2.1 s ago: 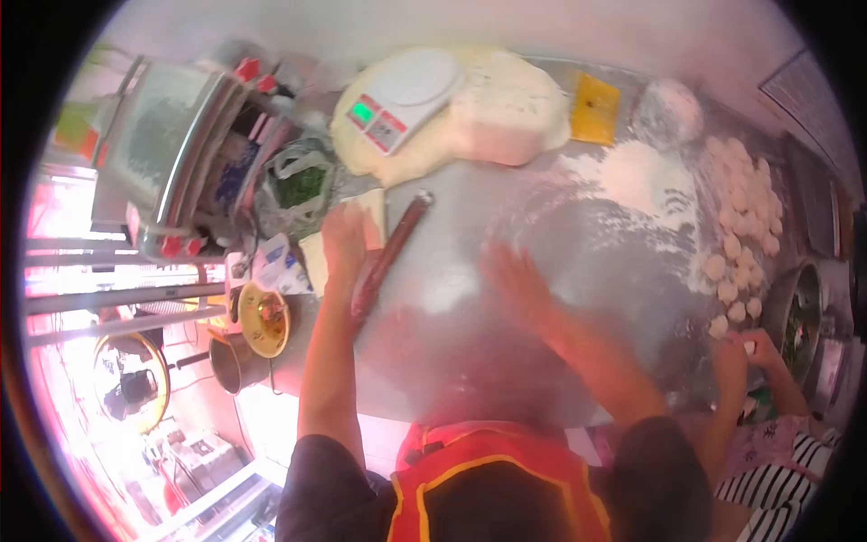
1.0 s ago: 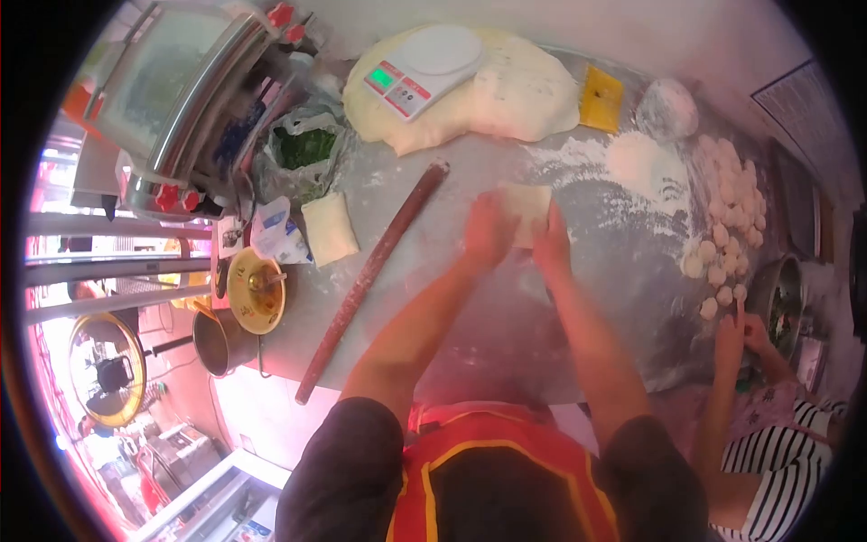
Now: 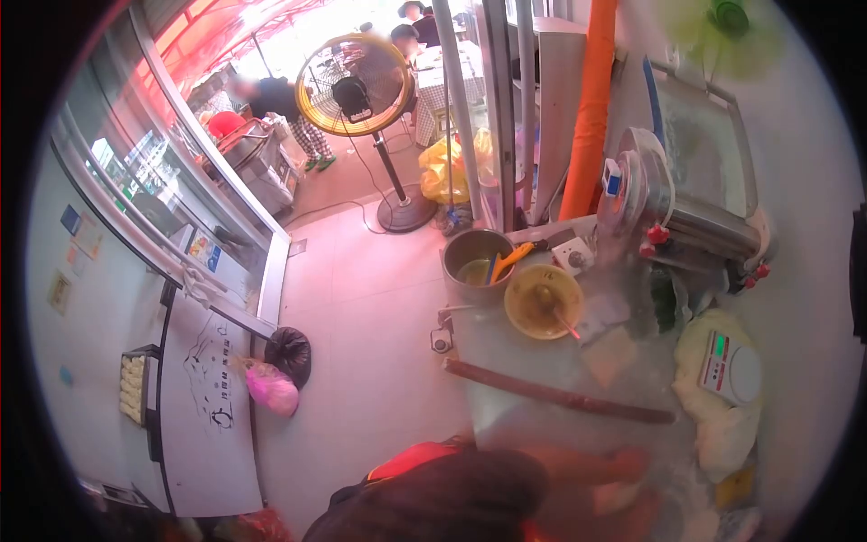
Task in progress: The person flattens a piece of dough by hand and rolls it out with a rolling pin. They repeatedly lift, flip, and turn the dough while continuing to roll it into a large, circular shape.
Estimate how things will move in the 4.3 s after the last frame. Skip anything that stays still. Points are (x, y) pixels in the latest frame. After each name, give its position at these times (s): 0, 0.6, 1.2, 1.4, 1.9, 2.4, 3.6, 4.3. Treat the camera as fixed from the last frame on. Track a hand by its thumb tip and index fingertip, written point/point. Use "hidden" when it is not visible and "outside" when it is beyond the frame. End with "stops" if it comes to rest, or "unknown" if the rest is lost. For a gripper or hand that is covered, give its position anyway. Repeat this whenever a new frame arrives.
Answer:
piece of pale dough: (616, 495) (607, 484) (598, 473) (598, 490) (588, 499) (589, 502) (624, 467) (606, 467)
left hand: (638, 470)/(638, 465) (616, 510)/(619, 503) (590, 483)/(593, 475) (598, 456)/(597, 447) (604, 488)/(610, 477) (582, 504)/(606, 500) (629, 478)/(651, 461) (616, 453)/(625, 436)
right hand: (644, 485)/(642, 489) (609, 477)/(625, 464) (606, 468)/(615, 466) (603, 504)/(607, 511) (617, 500)/(627, 494) (589, 514)/(610, 504) (657, 481)/(640, 475) (624, 474)/(635, 471)

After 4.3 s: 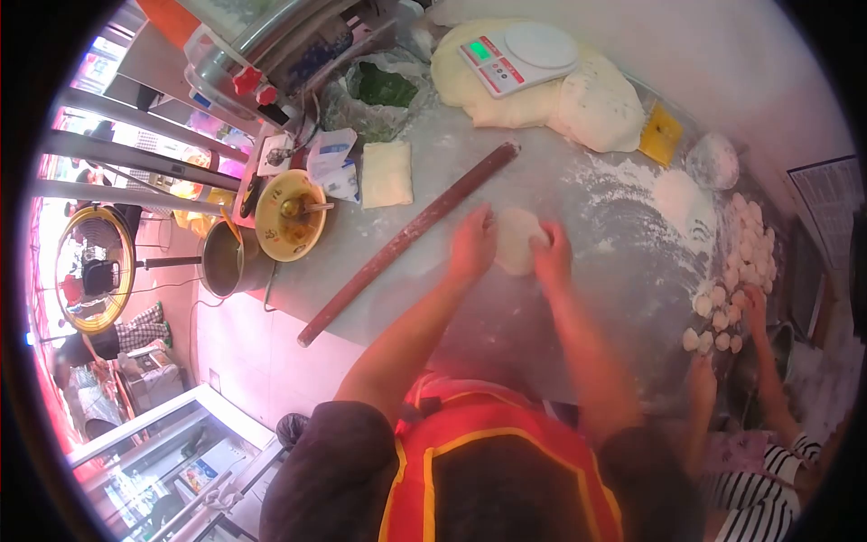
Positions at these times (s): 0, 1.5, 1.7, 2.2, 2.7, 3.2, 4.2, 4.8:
piece of pale dough: (516, 241) hidden hidden hidden (520, 276) (520, 276) (508, 292) (517, 265)
long wooden rolling pin: (402, 238) (402, 244) (403, 256) (434, 265) (495, 306) (513, 229) (479, 319) (492, 253)
left hand: (497, 231)/(488, 207) (390, 269)/(378, 258) (393, 280)/(380, 270) (416, 291)/(407, 279) (464, 314)/(468, 291) (472, 178)/(462, 143) (424, 327)/(430, 310) (437, 199)/(413, 166)
right hand: (531, 235)/(539, 221) (570, 203)/(587, 187) (500, 261)/(509, 233) (500, 262)/(518, 234) (575, 340)/(588, 308) (598, 196)/(618, 175) (532, 293)/(545, 286) (571, 227)/(590, 201)

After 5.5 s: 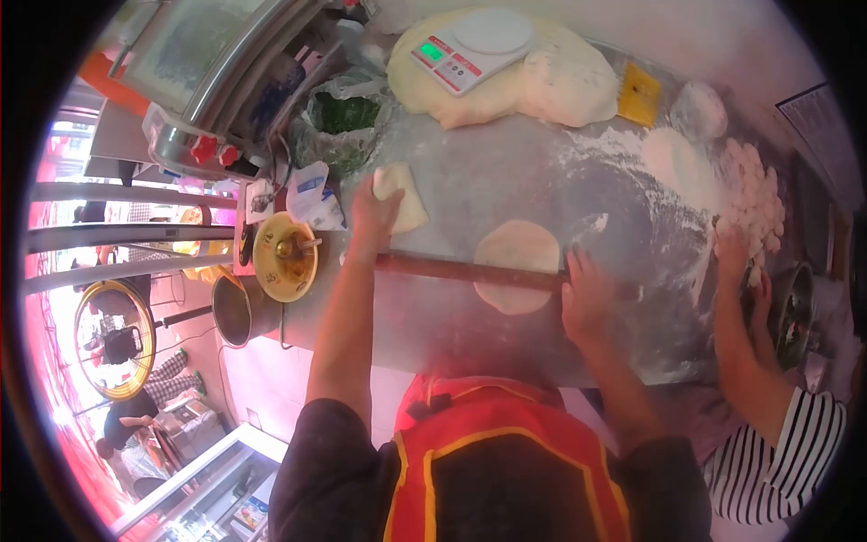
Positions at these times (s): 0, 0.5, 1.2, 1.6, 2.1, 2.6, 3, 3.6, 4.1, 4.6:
piece of pale dough: (518, 267) (518, 267) (518, 267) (493, 267) (491, 276) (491, 276) (491, 276) (491, 276) (499, 260) (460, 272)
long wooden rolling pin: (490, 274) (493, 280) (486, 278) (466, 315) (463, 311) (473, 220) (470, 277) (468, 247) (458, 312) (445, 324)
square folded piece of dough: (400, 198) (422, 146) stops
left hand: (404, 186)/(385, 175) (434, 275)/(419, 243) (432, 277)/(429, 246) (419, 327)/(427, 312) (415, 327)/(414, 305) (426, 188)/(401, 153) (419, 267)/(396, 236) (413, 218)/(388, 190) (402, 331)/(404, 319) (398, 348)/(397, 333)
right hand: (567, 286)/(573, 254) (584, 285)/(597, 253) (570, 285)/(587, 254) (474, 246)/(480, 235) (537, 291)/(546, 273) (551, 171)/(564, 141) (553, 253)/(568, 220) (550, 219)/(568, 186) (491, 220)/(498, 210) (471, 231)/(482, 230)

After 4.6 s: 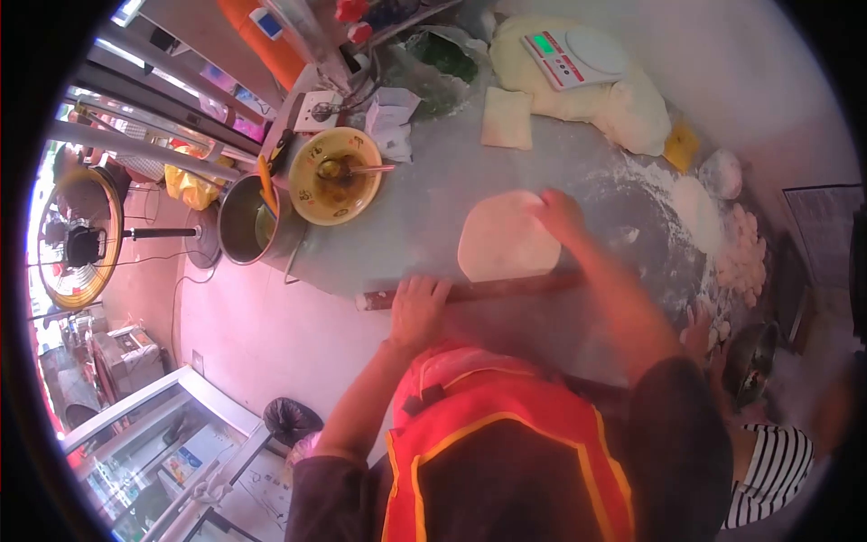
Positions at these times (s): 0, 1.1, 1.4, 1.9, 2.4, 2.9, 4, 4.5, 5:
piece of pale dough: (509, 244) (530, 243) (530, 243) (530, 243) (530, 243) (530, 243) (535, 241) (493, 267) (497, 220)
long wooden rolling pin: (499, 287) (516, 254) (514, 266) (509, 278) (583, 285) (588, 280) (449, 204) stops
left hand: (441, 303)/(446, 286) (473, 218)/(463, 182) (471, 235)/(460, 198) (457, 271)/(458, 241) (628, 267)/(639, 233) (629, 258)/(637, 225) (502, 248)/(498, 227) (528, 261)/(524, 247) (530, 201)/(534, 189)
right hand: (532, 210)/(540, 212) (603, 252)/(618, 230) (600, 275)/(617, 253) (576, 327)/(589, 308) (567, 392)/(578, 387) (584, 387)/(589, 384) (557, 244)/(558, 230) (629, 211)/(656, 201) (561, 276)/(570, 244)

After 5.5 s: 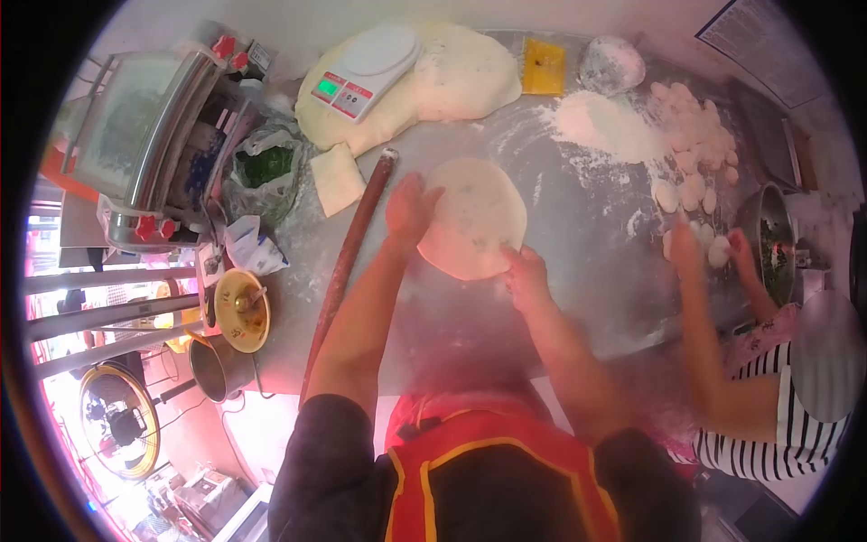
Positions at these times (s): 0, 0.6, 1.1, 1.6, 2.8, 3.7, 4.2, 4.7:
piece of pale dough: (470, 218) (468, 245) (467, 269) (478, 278) (471, 256) stops
long wooden rolling pin: (340, 274) (340, 274) (340, 274) (348, 283) (378, 276) (473, 348) (515, 290) (480, 308)
left hand: (436, 197)/(418, 177) (426, 227)/(417, 216) (447, 290)/(433, 252) (338, 340)/(323, 327) (329, 364)/(317, 340) (396, 392)/(391, 378) (528, 238)/(513, 198) (461, 270)/(450, 234)
right hand: (505, 244)/(502, 245) (473, 247)/(476, 211) (456, 257)/(469, 218) (465, 274)/(487, 239) (363, 210)/(356, 173) (558, 330)/(554, 306) (580, 389)/(590, 369) (543, 405)/(554, 383)

